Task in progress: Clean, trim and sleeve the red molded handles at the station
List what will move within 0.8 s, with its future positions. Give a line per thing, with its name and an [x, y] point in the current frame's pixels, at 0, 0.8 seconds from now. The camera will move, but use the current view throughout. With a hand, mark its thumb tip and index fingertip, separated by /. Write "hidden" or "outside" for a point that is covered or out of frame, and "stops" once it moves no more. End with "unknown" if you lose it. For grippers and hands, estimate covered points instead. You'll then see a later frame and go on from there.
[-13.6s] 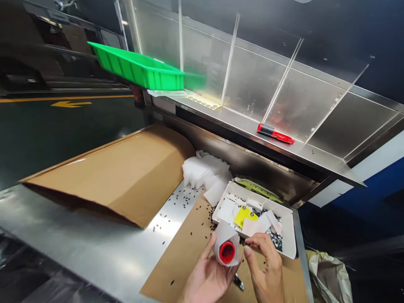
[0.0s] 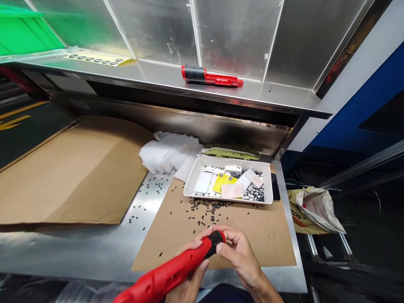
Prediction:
red molded handle with black grip: [174, 271] [192, 236]
left hand: [208, 255]/[203, 247] [201, 239]/[199, 221]
right hand: [214, 248]/[208, 245] [214, 270]/[205, 250]

